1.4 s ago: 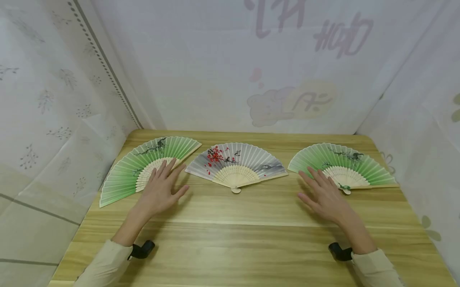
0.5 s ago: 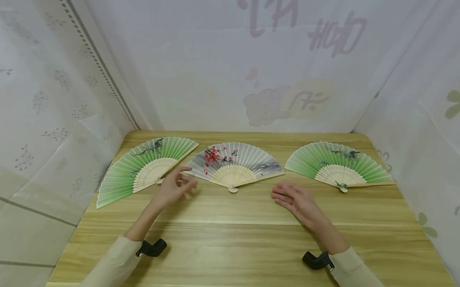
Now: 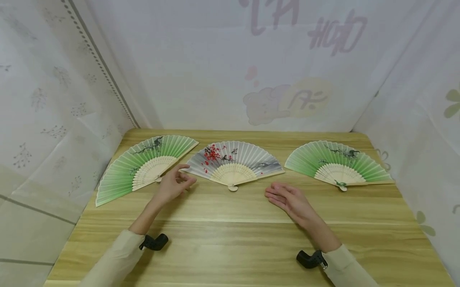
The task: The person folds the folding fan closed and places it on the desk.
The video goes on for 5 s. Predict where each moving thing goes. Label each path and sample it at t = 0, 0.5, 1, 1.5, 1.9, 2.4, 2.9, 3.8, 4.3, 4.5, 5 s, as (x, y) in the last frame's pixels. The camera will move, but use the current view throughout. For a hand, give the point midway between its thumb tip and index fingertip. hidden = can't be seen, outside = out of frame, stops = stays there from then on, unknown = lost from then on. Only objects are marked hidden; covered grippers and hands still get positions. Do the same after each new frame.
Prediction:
white folding fan with red blossoms: (233, 163) (233, 163) (233, 163) (233, 163) (233, 163) (233, 163) (233, 163) (236, 160) (241, 154) (244, 152) (246, 150)
left hand: (187, 174) (184, 173) (181, 169) (180, 169) (180, 169) (180, 169) (181, 169) (181, 173) (185, 169) (187, 166) (188, 164)
right hand: (269, 187) (259, 185) (249, 186) (244, 187) (242, 185) (243, 183) (243, 183) (247, 180) (254, 174) (257, 173) (259, 172)

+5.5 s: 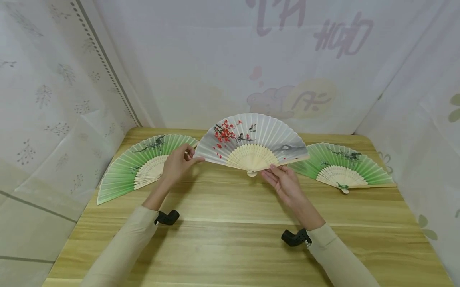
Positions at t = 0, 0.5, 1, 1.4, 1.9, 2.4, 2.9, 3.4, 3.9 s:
white folding fan with red blossoms: (252, 143) (254, 138) (257, 135) (259, 133) (258, 133) (257, 135) (257, 138) (256, 140) (256, 142)
left hand: (192, 158) (194, 151) (196, 145) (199, 139) (198, 136) (199, 135) (200, 137) (203, 135) (206, 134)
right hand: (265, 166) (268, 161) (270, 158) (272, 157) (270, 157) (267, 157) (267, 160) stops

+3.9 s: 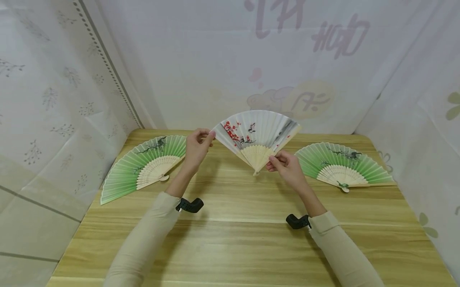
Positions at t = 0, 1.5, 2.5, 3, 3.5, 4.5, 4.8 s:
white folding fan with red blossoms: (257, 141) (254, 149) (252, 152) (250, 154) (249, 156) stops
left hand: (207, 134) (215, 136) (220, 135) (221, 135) (223, 139) (229, 140) (229, 140)
right hand: (265, 161) (259, 166) (255, 167) (252, 169) (251, 171) (247, 173) (247, 172)

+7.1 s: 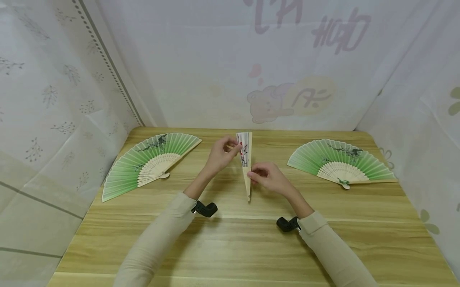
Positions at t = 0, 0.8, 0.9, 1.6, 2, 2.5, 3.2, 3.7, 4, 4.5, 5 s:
left hand: (235, 146) (228, 145) (228, 145) (234, 145) (234, 150) (237, 148) (239, 169) (240, 169) (241, 168) (244, 169) (244, 170)
right hand: (243, 177) (248, 173) (247, 174) (242, 177) (242, 178) (241, 178) (244, 178) (246, 172) (248, 169) stops

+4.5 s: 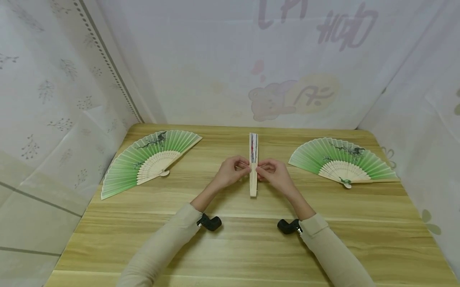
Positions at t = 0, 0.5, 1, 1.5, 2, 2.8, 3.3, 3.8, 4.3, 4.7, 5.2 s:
left hand: (245, 168) (245, 168) (245, 170) (245, 171) (244, 172) (237, 172) (224, 170) (210, 166) (202, 165) (194, 166) (184, 167)
right hand: (251, 168) (251, 170) (252, 172) (251, 173) (251, 173) (254, 170) (251, 167) (246, 164) (240, 161) (234, 161) (222, 162)

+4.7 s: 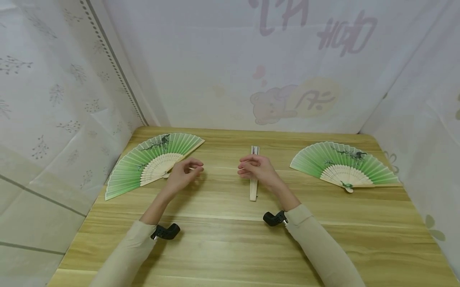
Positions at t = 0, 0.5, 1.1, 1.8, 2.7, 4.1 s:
left hand: (196, 168) (186, 169) (170, 172) (138, 177) (107, 195) (98, 202)
right hand: (236, 163) (224, 164) (215, 165) (205, 167) (192, 170) (181, 167)

